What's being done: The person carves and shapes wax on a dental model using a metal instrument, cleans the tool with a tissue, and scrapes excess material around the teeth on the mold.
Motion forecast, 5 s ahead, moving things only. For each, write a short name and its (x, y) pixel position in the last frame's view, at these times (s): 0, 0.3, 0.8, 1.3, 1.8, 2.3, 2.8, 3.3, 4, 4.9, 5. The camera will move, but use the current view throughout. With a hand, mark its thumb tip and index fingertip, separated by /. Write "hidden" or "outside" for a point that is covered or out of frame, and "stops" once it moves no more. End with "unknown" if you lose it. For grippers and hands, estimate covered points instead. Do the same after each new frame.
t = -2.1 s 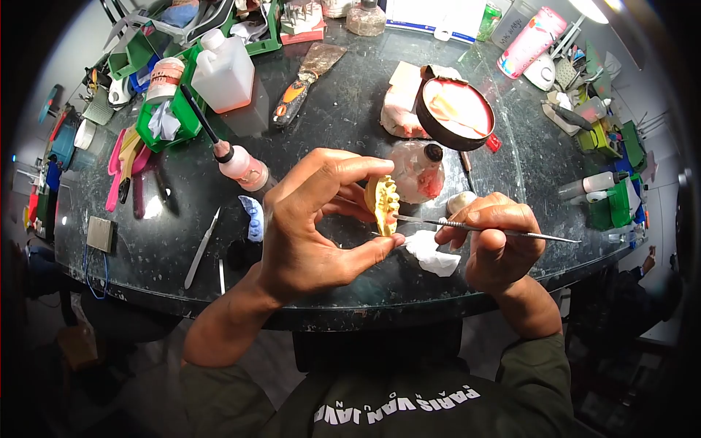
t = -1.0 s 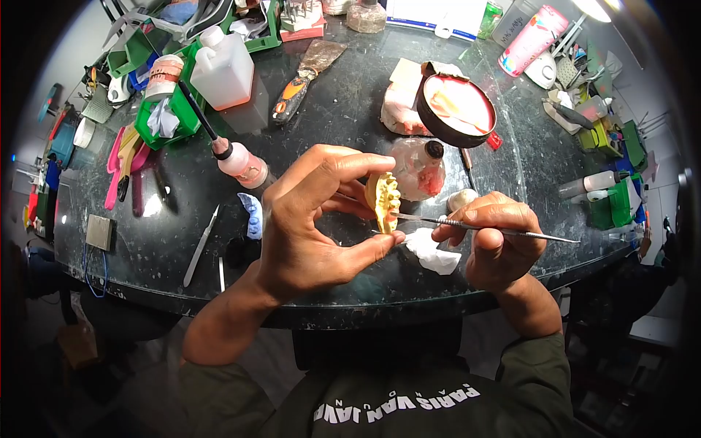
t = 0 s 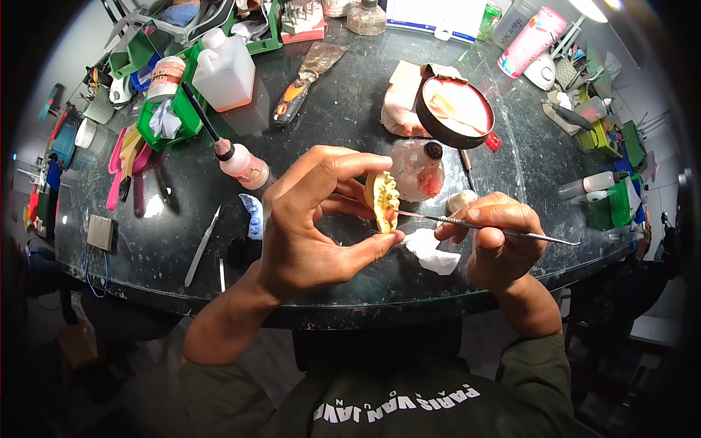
yellow dental model: (383, 201) (384, 201) (382, 197) (382, 195) (387, 204) (387, 201) (389, 201) (386, 198) (381, 197) (378, 187) (377, 186)
metal wax carving tool: (486, 228) (488, 230) (509, 206) (491, 221) (528, 192) (521, 192) (492, 231) (494, 225) (525, 196) (468, 234) (469, 235)
left hand: (389, 234)/(388, 159) (389, 233)/(384, 156) (389, 236)/(378, 154) (390, 234)/(378, 152) (394, 242)/(390, 165) (394, 241)/(385, 161) (397, 246)/(388, 159) (395, 244)/(382, 154) (392, 238)/(378, 150) (381, 230)/(371, 141) (380, 232)/(370, 143)
right hand: (478, 244)/(469, 213) (477, 246)/(469, 216) (513, 211)/(499, 193) (492, 230)/(480, 207) (537, 191)/(518, 179) (530, 193)/(512, 178) (486, 245)/(475, 214) (492, 238)/(479, 211) (527, 193)/(512, 180) (448, 238)/(458, 221) (447, 239)/(457, 223)

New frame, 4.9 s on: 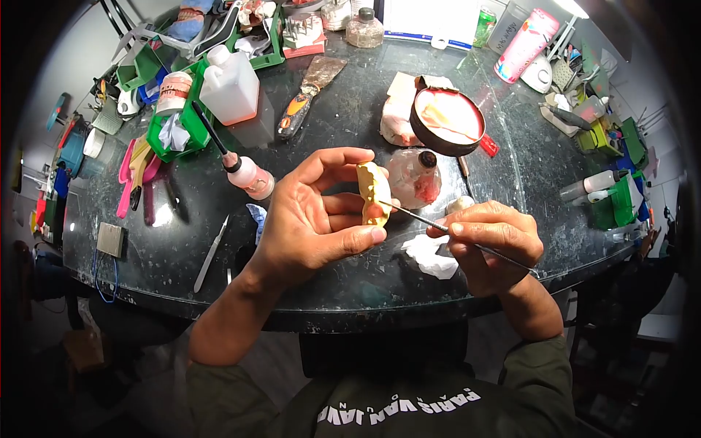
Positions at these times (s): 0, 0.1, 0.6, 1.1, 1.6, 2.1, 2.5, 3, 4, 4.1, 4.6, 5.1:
metal wax carving tool: (460, 237) (461, 238) (461, 241) (461, 237) (477, 237) (528, 174) (529, 198) (465, 239) (529, 163) (531, 164) (533, 170) (528, 159)
right hand: (442, 241)/(449, 225) (441, 243)/(448, 227) (442, 246)/(447, 234) (444, 245)/(449, 232) (458, 233)/(464, 221) (522, 170)/(514, 162) (531, 209)/(522, 190) (447, 237)/(449, 229) (524, 158)/(515, 149) (528, 163)/(519, 154) (526, 163)/(514, 159) (547, 159)/(531, 150)

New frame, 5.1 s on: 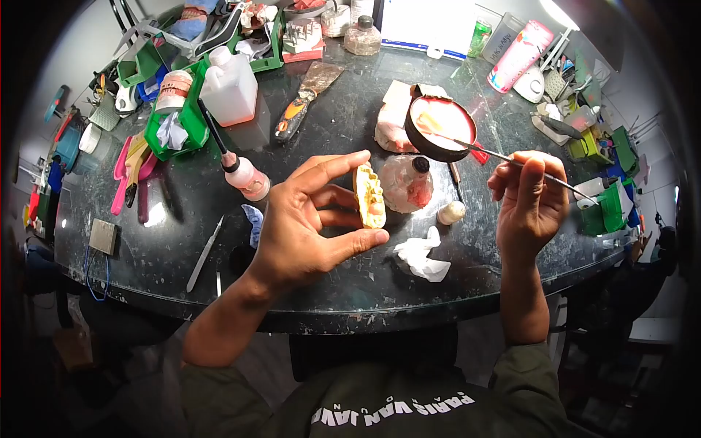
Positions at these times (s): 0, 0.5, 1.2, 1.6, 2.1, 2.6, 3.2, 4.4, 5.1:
yellow dental model: (370, 196) (374, 201) (382, 222) (384, 225) (380, 213) (370, 201) (377, 208) stops
metal wax carving tool: (517, 164) (499, 177) (475, 236) (473, 236) (519, 206) (526, 157) (465, 238) stops
left hand: (380, 239)/(368, 155) (387, 244)/(371, 166) (373, 242)/(390, 200) (375, 245)/(392, 203) (369, 218)/(390, 195) (351, 183)/(383, 187) (354, 182)/(389, 195) stops
right hand: (536, 165)/(520, 157) (508, 168)/(490, 170) (485, 242)/(465, 228) (476, 243)/(460, 228) (524, 207)/(506, 193) (538, 151)/(519, 150) (452, 257)/(448, 227) (453, 253)/(446, 222) (446, 258)/(443, 226)

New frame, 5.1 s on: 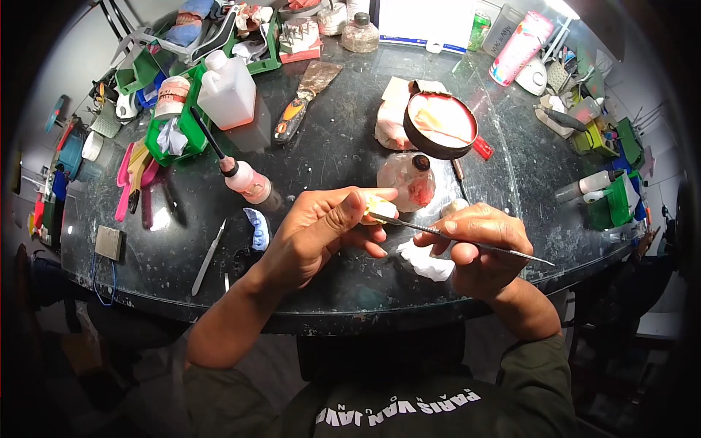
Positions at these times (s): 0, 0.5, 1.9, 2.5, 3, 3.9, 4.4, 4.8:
metal wax carving tool: (462, 239) (530, 186) (468, 243) (465, 252) (469, 241) (473, 243) (474, 258) (466, 262)
right hand: (446, 260)/(443, 227) (527, 185)/(518, 168) (452, 268)/(449, 228) (444, 277)/(443, 233) (454, 263)/(447, 224) (454, 268)/(452, 223) (463, 298)/(460, 244) (448, 301)/(450, 251)

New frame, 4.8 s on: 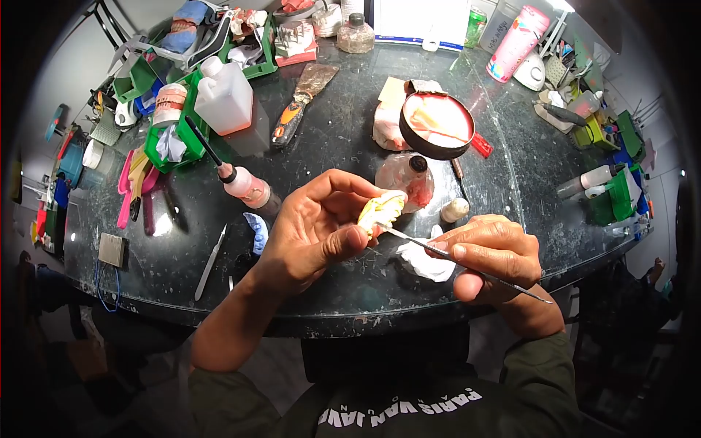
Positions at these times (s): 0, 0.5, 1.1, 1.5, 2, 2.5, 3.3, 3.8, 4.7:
yellow dental model: (381, 211) (380, 208) (378, 207) (377, 209) (378, 213) (380, 216) (379, 214) (372, 211) (365, 206)
metal wax carving tool: (464, 264) (462, 267) (461, 264) (460, 263) (460, 264) (462, 260) (458, 259) (473, 249) (492, 207)
left hand: (363, 238)/(374, 189) (361, 236)/(372, 183) (365, 231)/(374, 184) (355, 217)/(372, 192) (353, 207)/(376, 199) (354, 203)/(375, 205) (356, 203)/(372, 207) (335, 172)/(378, 204) (333, 165)/(373, 194)
right hand: (447, 304)/(447, 254) (443, 304)/(446, 254) (440, 298)/(445, 255) (439, 294)/(443, 252) (436, 289)/(441, 253) (439, 286)/(446, 246) (434, 283)/(442, 249) (448, 258)/(453, 230) (474, 197)/(477, 194)

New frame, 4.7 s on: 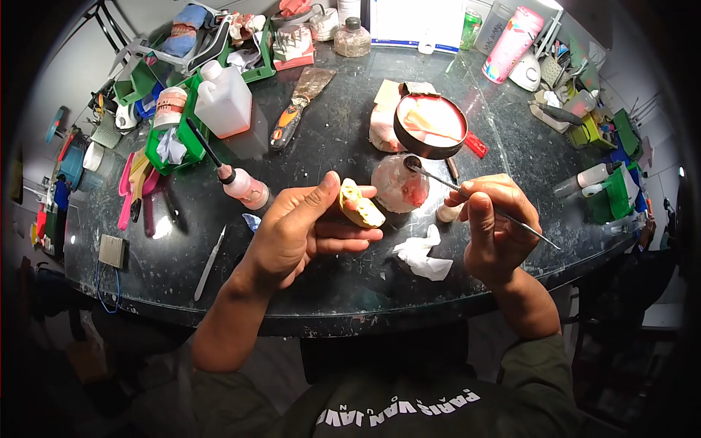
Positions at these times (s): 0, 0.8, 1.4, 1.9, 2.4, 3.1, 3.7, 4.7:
yellow dental model: (360, 205) (342, 237) (342, 230) (363, 221) (368, 227) (367, 228) (366, 229) (360, 210)
metal wax carving tool: (485, 204) (460, 243) (471, 229) (473, 232) (455, 246) (454, 248) (456, 250) (504, 216)
left hand: (329, 165)/(369, 194) (326, 170)/(351, 248) (341, 207)/(367, 224) (375, 246)/(380, 205) (380, 254)/(382, 212) (380, 255)/(383, 212) (378, 253)/(383, 208) (375, 229)/(374, 189)
right hand: (467, 195)/(470, 192) (438, 247)/(440, 227) (450, 223)/(456, 212) (455, 237)/(460, 220) (426, 263)/(435, 234) (426, 263)/(434, 237) (432, 261)/(437, 240) (498, 200)/(492, 203)

